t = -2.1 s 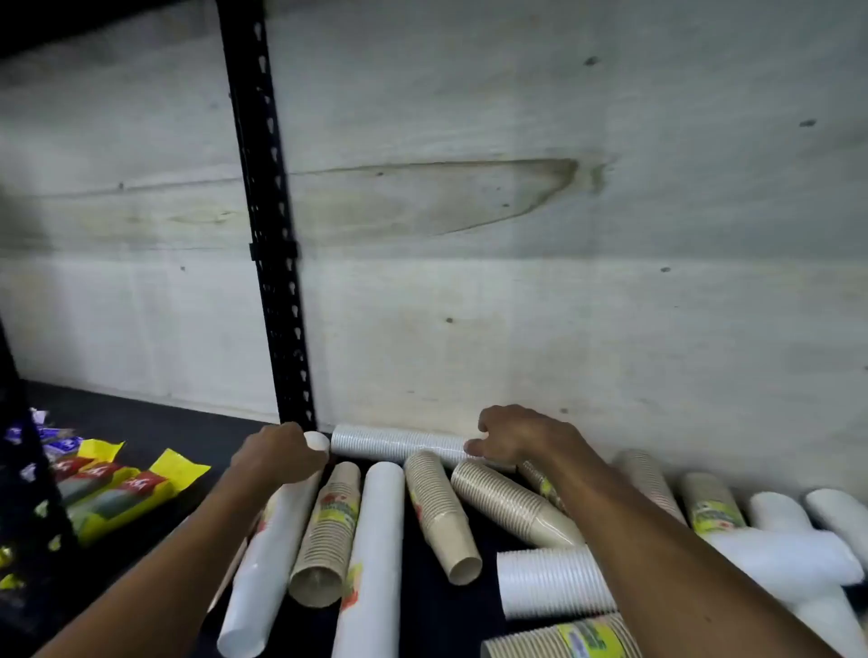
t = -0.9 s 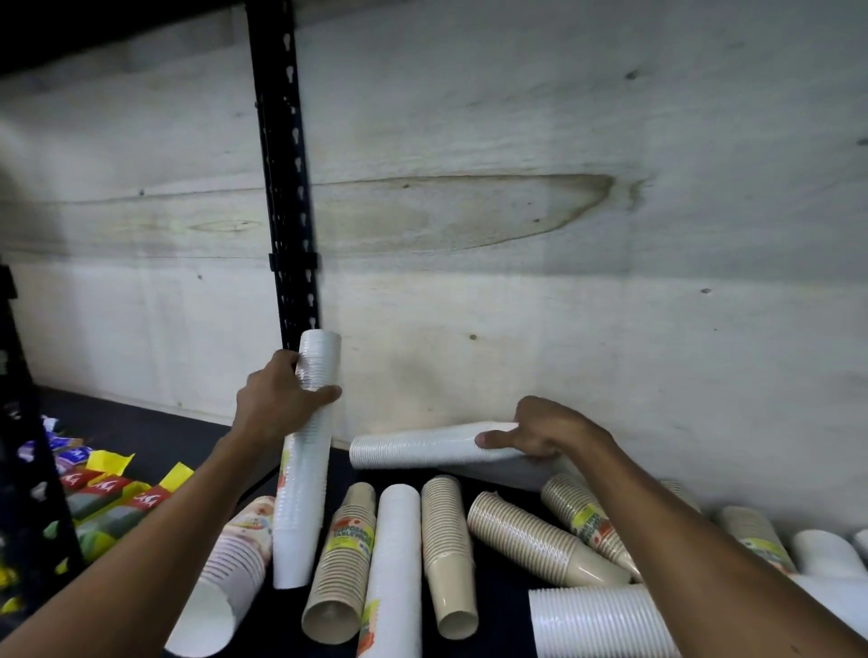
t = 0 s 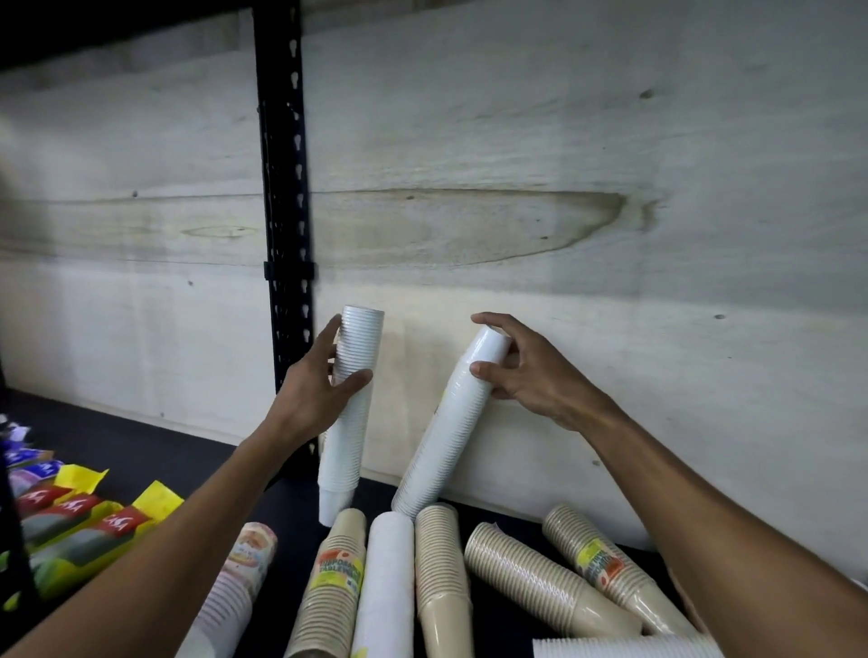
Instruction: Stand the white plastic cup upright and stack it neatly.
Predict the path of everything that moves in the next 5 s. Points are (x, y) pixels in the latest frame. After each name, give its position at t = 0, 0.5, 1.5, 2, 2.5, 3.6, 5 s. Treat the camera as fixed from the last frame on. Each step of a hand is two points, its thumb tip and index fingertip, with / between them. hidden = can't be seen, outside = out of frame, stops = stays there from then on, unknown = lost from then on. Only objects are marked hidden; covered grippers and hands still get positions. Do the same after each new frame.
slim stack of white plastic cups: (349, 414) (353, 408) (346, 409) (315, 367) (297, 381) (271, 386) (313, 304)
slim stack of white plastic cups: (452, 423) (424, 417) (422, 417) (422, 416) (426, 414) stops
left hand: (369, 370)/(338, 310) (379, 376)/(332, 300) (367, 440)/(336, 374) (340, 361)/(301, 320) (325, 374)/(286, 359) (294, 398)/(267, 360) (297, 271)/(268, 306)
right hand: (473, 368)/(471, 320) (413, 358)/(428, 312) (410, 359)/(422, 316) (413, 356)/(414, 314) (419, 345)/(415, 314) (425, 349)/(415, 314) (383, 342)/(390, 279)

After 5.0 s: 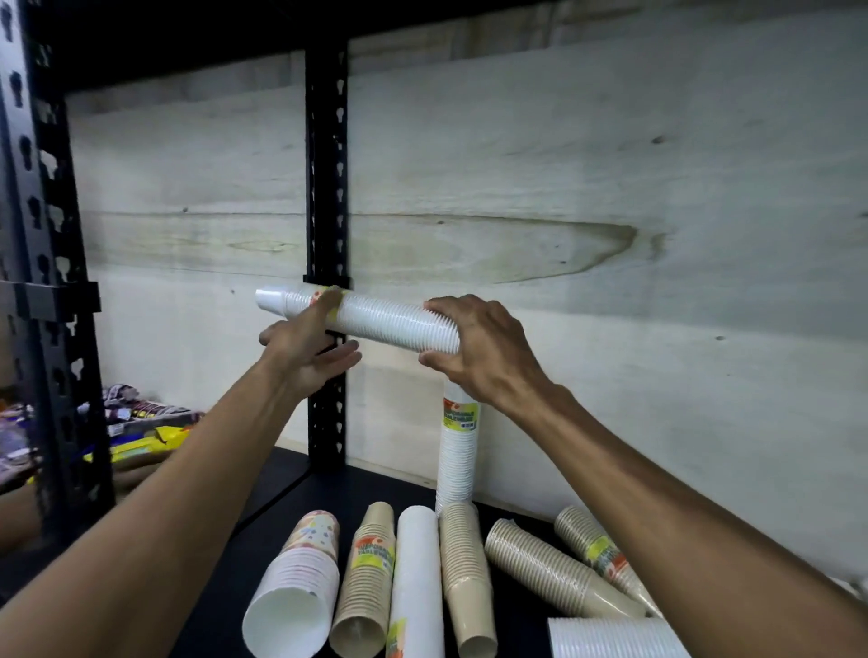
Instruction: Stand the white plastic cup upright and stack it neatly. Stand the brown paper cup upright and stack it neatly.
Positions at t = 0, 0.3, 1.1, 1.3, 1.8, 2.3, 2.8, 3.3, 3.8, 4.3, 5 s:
slim stack of white plastic cups: (359, 317) (344, 313) (377, 402) (374, 406) (368, 406) (368, 403) stops
slim stack of white plastic cups: (460, 423) (460, 423) (455, 417) (435, 412) (411, 408) stops
short stack of brown paper cups: (467, 578) (467, 578) (467, 578) (467, 578) (467, 578) (467, 578) (467, 578) (467, 578) (467, 578) (468, 582) (495, 560)
short stack of brown paper cups: (562, 574) (562, 574) (562, 574) (562, 574) (562, 574) (562, 574) (562, 574) (562, 574) (562, 574) (548, 567) (581, 508)
left hand: (347, 288)/(315, 317) (348, 285)/(294, 291) (391, 407)/(384, 367) (383, 410)/(376, 367) (374, 431)/(370, 376) (373, 434)/(370, 387) (373, 440)/(369, 396) (364, 433)/(348, 386) (404, 427)/(384, 406) (512, 587)/(468, 523) (540, 624)/(525, 548)
right hand: (422, 353)/(427, 298) (422, 331)/(437, 307) (441, 370)/(470, 323) (428, 365)/(456, 318) (402, 363)/(437, 320) (394, 382)/(423, 357) (392, 386)/(423, 365) (398, 390)/(436, 367) (498, 439)/(536, 428) (536, 597)/(563, 569) (573, 495)/(595, 495)

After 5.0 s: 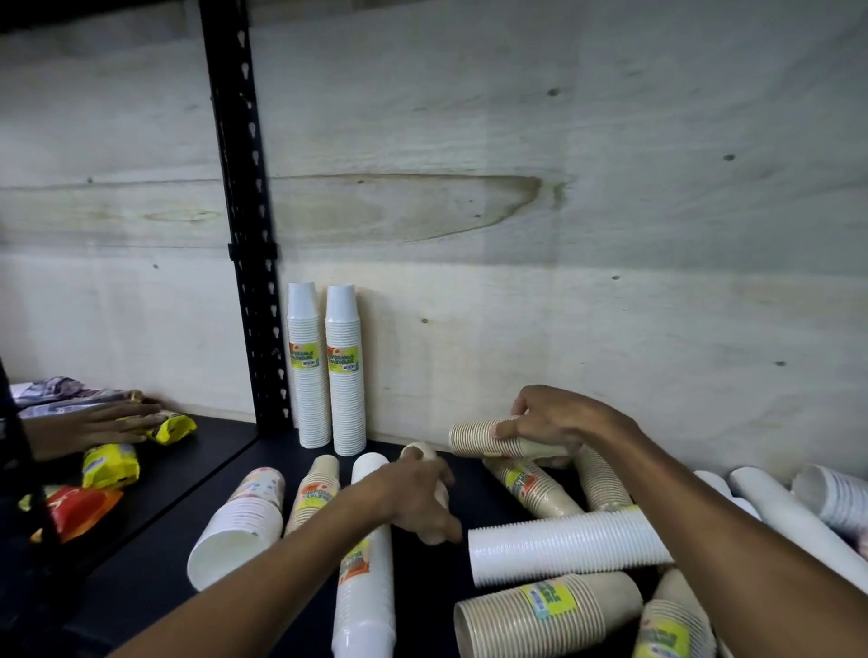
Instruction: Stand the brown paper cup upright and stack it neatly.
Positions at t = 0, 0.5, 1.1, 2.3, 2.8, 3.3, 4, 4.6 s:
short stack of brown paper cups: (429, 491) (399, 434) (400, 410) (396, 406) (397, 406) (421, 398) stops
short stack of brown paper cups: (505, 440) (478, 437) (465, 420) (438, 406) (429, 404) (457, 407) stops
short stack of brown paper cups: (529, 487) (529, 487) (529, 487) (529, 487) (529, 487) (529, 487) (531, 496) (517, 462)
short stack of brown paper cups: (599, 479) (599, 479) (599, 479) (599, 479) (599, 479) (599, 479) (601, 487) (589, 464)
left hand: (460, 535)/(453, 477) (404, 386)/(388, 386) (427, 376)/(397, 360) (407, 368)/(389, 359) (408, 391)/(395, 362) (433, 382)/(426, 356) (515, 498)/(562, 462) (515, 479)/(531, 429)
right hand: (491, 426)/(514, 426) (475, 411)/(495, 417) (443, 391)/(476, 394) (433, 394)/(448, 387) (425, 396)/(440, 392) (497, 416)/(526, 414) (569, 473)/(597, 455) (562, 446)/(589, 434)

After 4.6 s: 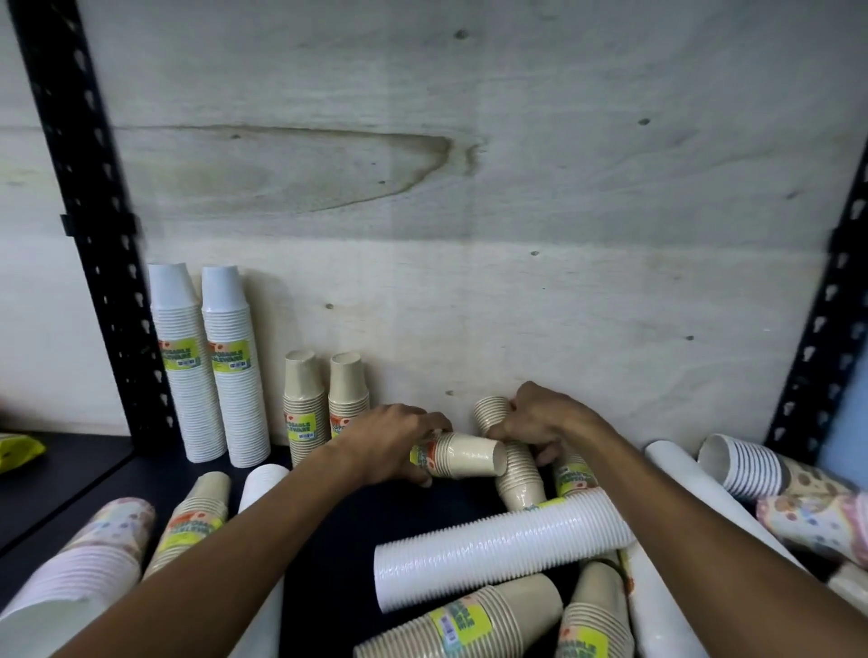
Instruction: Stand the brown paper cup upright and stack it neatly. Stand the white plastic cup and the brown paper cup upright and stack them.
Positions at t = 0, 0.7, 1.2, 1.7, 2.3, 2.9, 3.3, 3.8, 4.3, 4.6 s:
short stack of brown paper cups: (441, 454) (427, 427) (413, 428) (408, 437) (408, 431) (405, 419) stops
short stack of brown paper cups: (511, 454) (530, 406) (545, 407) (531, 375) (479, 420) (452, 421) (445, 420) (452, 416) stops
left hand: (434, 479)/(451, 421) (440, 451)/(420, 399) (431, 445)/(405, 404) (426, 377)/(410, 348) (424, 378)/(417, 357) (416, 386)/(412, 347) (407, 392)/(404, 347) (405, 370)/(387, 326) (560, 465)/(531, 442) (572, 573)/(552, 501)
right hand: (483, 439)/(511, 421) (522, 376)/(542, 343) (563, 409)/(555, 410) (528, 372)/(515, 380) (464, 445)/(487, 409) (438, 447)/(472, 400) (446, 453)/(457, 414) (465, 448)/(489, 428) (575, 447)/(608, 457) (589, 457)/(619, 461)

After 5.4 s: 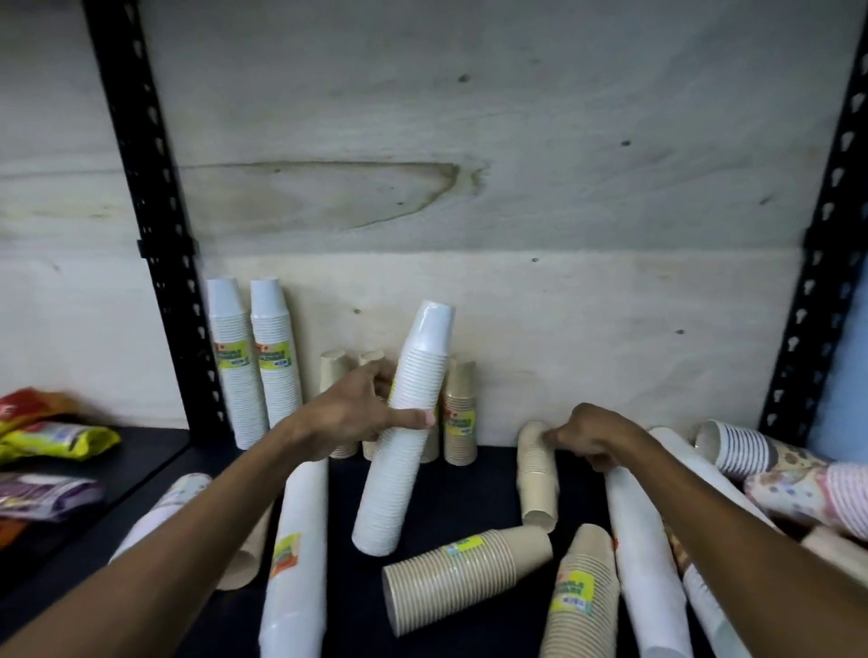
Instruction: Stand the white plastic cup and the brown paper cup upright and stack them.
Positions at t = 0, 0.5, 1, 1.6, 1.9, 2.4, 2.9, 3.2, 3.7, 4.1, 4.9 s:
wide stack of white plastic cups: (404, 427) (359, 416) (358, 414) (364, 396) stops
short stack of brown paper cups: (537, 475) (522, 471) (522, 474) (544, 454) (555, 440) (567, 424) (542, 415) (534, 418) (521, 428) stops
slim stack of white plastic cups: (646, 556) (646, 556) (646, 556) (646, 556) (646, 556) (646, 556) (646, 556) (639, 544) (629, 503) (640, 458) (617, 370)
left hand: (436, 423)/(414, 387) (387, 424)/(371, 376) (390, 423)/(354, 375) (419, 369)/(352, 302) (520, 438)/(501, 381) (550, 461)/(537, 409) (540, 453)/(515, 415) (542, 452)/(517, 413) (531, 472)/(510, 420) (537, 445)/(490, 387) (613, 282)/(600, 269)
right hand: (545, 437)/(575, 451) (498, 461)/(533, 463) (498, 462)/(533, 469) (528, 448)/(558, 453) (542, 408)/(585, 415) (585, 372)/(604, 409) (620, 436)/(643, 455) (595, 467)/(627, 469) (595, 423)/(618, 415) (611, 408)/(615, 431) (634, 390)/(626, 424)

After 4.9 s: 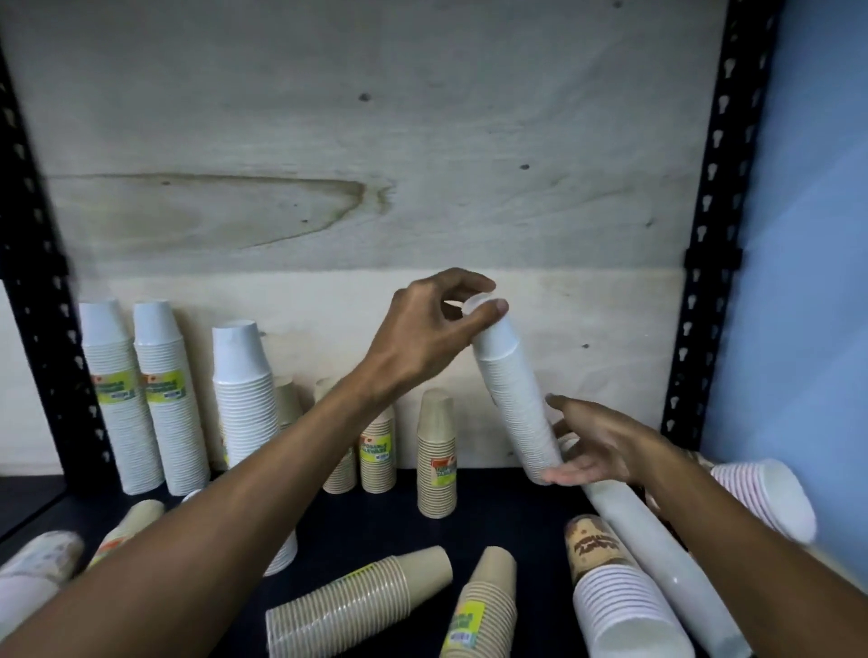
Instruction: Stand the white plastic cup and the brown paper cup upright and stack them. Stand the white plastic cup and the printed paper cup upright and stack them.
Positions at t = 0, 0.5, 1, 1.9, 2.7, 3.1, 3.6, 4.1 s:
short stack of brown paper cups: (437, 453) (437, 453) (437, 453) (433, 441) (421, 433) stops
slim stack of white plastic cups: (514, 389) (501, 402) (510, 395) (506, 398) (472, 391) (472, 392) (476, 383) (476, 383)
left hand: (503, 302)/(493, 289) (501, 284)/(470, 299) (480, 398)/(450, 385) (448, 402)/(452, 372) (430, 395)/(433, 367) (427, 402)/(433, 365) (420, 404)/(426, 361) (524, 440)/(517, 413)
right hand: (543, 406)/(538, 439) (487, 431)/(507, 383) (508, 413)/(509, 387) (490, 414)/(504, 391) (464, 411)/(473, 382) (465, 412)/(474, 381) (481, 415)/(495, 376) (581, 459)/(618, 465)

